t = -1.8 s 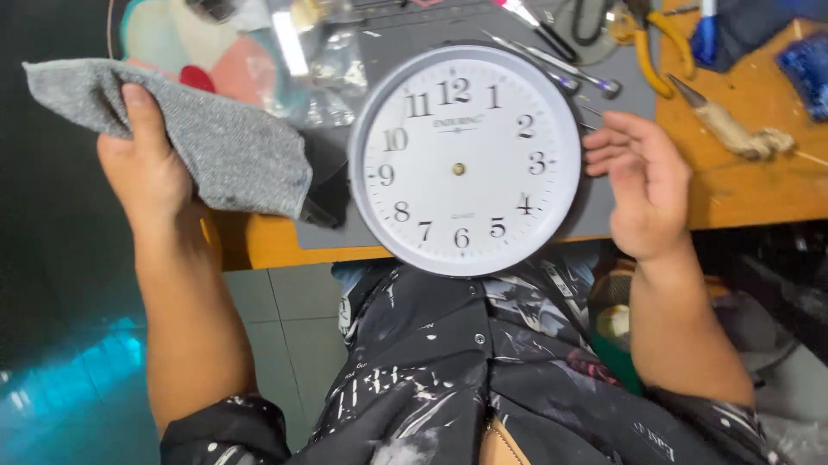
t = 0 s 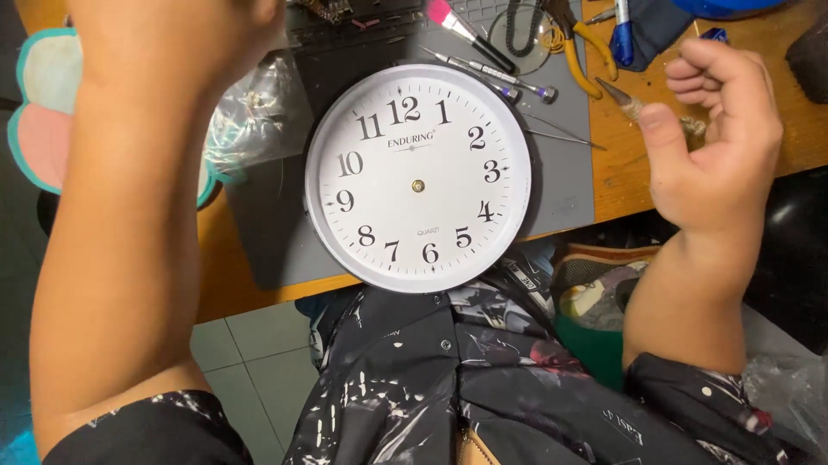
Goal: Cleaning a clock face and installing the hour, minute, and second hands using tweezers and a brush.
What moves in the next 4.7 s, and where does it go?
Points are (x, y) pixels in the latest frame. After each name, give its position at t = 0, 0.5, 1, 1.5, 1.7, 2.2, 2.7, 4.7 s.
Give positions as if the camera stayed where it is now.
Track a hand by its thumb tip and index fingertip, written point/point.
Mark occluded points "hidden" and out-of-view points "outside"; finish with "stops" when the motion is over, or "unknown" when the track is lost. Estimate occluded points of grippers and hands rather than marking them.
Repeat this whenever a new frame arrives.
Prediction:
metal tweezers: (560, 133) (560, 133) (560, 133) (560, 133) (577, 128) (502, 55) outside hidden
right hand: (650, 96)/(686, 45) (653, 138)/(667, 104) (634, 145)/(644, 127) (567, 154)/(599, 119) (594, 140)/(602, 143) (539, 132)/(554, 112) outside unknown

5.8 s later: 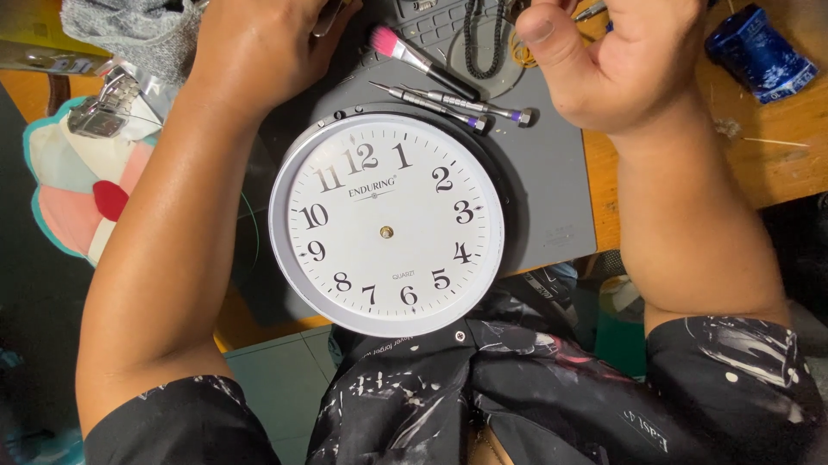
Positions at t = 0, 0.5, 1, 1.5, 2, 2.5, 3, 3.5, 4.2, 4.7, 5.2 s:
metal tweezers: hidden hidden (307, 58) (268, 250) (236, 426) (267, 450) (353, 378) (314, 290) (112, 277) (97, 310) (69, 318)
short ornate black hour hand: hidden hidden hidden hidden hidden (308, 423) (347, 369) (322, 274) (102, 265) (80, 287) (58, 308)
pink-bristled brush: (422, 62) (422, 62) (422, 62) (422, 62) (422, 62) (422, 62) (422, 62) (400, 52) (143, 235) (80, 303) (79, 300)

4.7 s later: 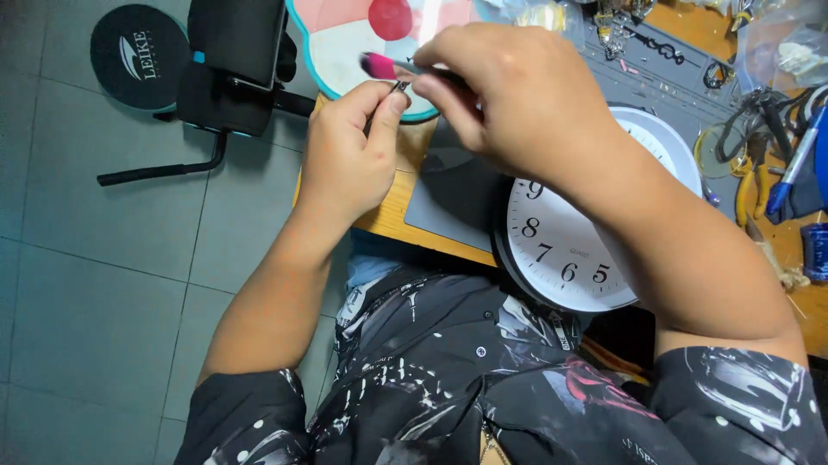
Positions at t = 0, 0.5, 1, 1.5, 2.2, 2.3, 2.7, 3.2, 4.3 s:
metal tweezers: (396, 90) (381, 75) (397, 91) (454, 122) (630, 168) (631, 165) (604, 201) (605, 188) (601, 187)
short ornate black hour hand: (423, 60) (388, 59) (409, 72) (467, 122) (647, 173) (649, 168) (618, 202) (614, 190) (608, 189)
pink-bristled brush: (417, 72) (491, 71) (510, 80) (548, 82) (779, 160) (801, 182) (726, 253) stops
left hand: (398, 99)/(403, 118) (381, 87)/(398, 104) (396, 100)/(408, 103) (424, 102)/(442, 101) (623, 144)/(617, 147) (624, 155)/(619, 149) (595, 197)/(569, 207) (590, 177)/(574, 194) (579, 173)/(560, 187)
right hand: (437, 79)/(447, 69) (489, 85)/(491, 71) (521, 89)/(525, 75) (562, 92)/(551, 92) (790, 165)/(778, 156) (803, 186)/(795, 177) (735, 244)/(749, 222) (720, 242)/(746, 219) (592, 218)/(607, 210)

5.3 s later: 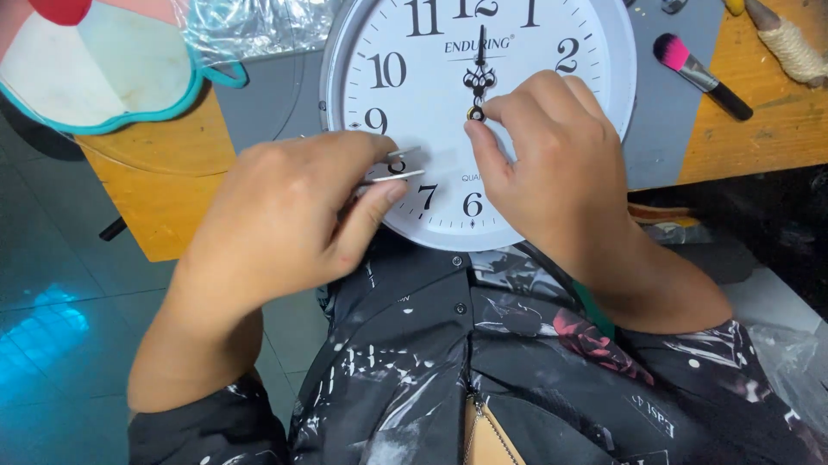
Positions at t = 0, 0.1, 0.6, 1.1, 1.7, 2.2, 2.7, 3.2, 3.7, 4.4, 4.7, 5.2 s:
metal tweezers: (386, 171) (409, 181) (463, 163) (468, 167) (469, 166) (469, 177) (467, 177) (476, 177) stops
left hand: (395, 186)/(385, 166) (412, 194)/(413, 164) (435, 155)/(453, 133) (444, 158)/(467, 117) (446, 158)/(466, 117) (453, 166)/(466, 123) (434, 165)/(466, 122) (438, 163)/(465, 122) (445, 157)/(465, 123) (440, 168)/(483, 129) stops
right hand: (477, 125)/(489, 118) (477, 126)/(491, 122) (491, 130)/(494, 122) (491, 121)/(500, 130) (489, 115)/(508, 140) (494, 152)/(501, 112) (484, 162)/(489, 119) (488, 163)/(489, 120) (491, 160)/(492, 121) (503, 153)/(488, 120) (500, 146)/(487, 124) (499, 137)/(488, 127)

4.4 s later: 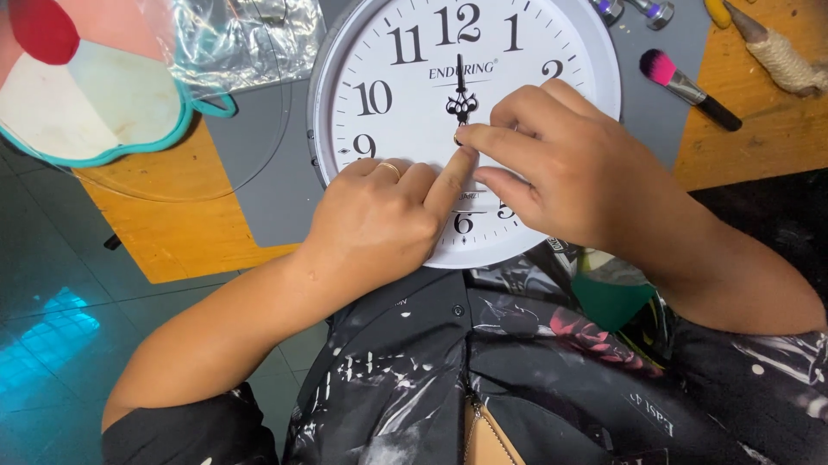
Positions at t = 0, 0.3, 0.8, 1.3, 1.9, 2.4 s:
right hand: (484, 171)/(467, 139) (479, 164)/(466, 144) (478, 157)/(467, 147) (483, 144)/(465, 143) (487, 149)/(457, 131) (483, 159)/(453, 106)

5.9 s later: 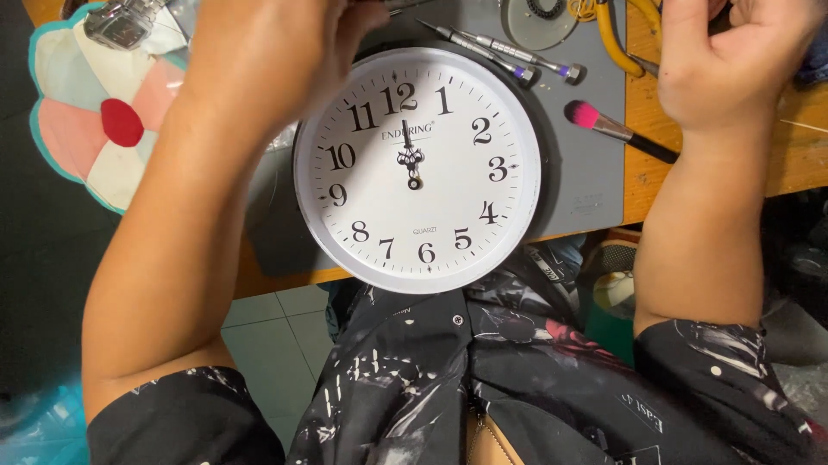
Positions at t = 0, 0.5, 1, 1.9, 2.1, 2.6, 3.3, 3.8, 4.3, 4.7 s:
metal tweezers: hidden (406, 188) (398, 216) (396, 229) (399, 229) (410, 226) (367, 137) (535, 107) (566, 82) (586, 48)
long ornate black minute hand: hidden (448, 193) (426, 219) (425, 230) (431, 230) (441, 229) (380, 118) (538, 116) (576, 77) (587, 63)
pink-bristled brush: (620, 130) (620, 130) (620, 130) (620, 130) (620, 130) (620, 130) (624, 127) (618, 134) (730, 82) (660, 86)
right hand: outside/(709, 27) (484, 213)/(481, 196) (443, 230)/(453, 217) (446, 232)/(455, 225) (453, 233)/(461, 226) (461, 234)/(470, 226) (633, 150)/(651, 123) (686, 136)/(664, 114) (733, 116)/(722, 69) (678, 142)/(671, 120)

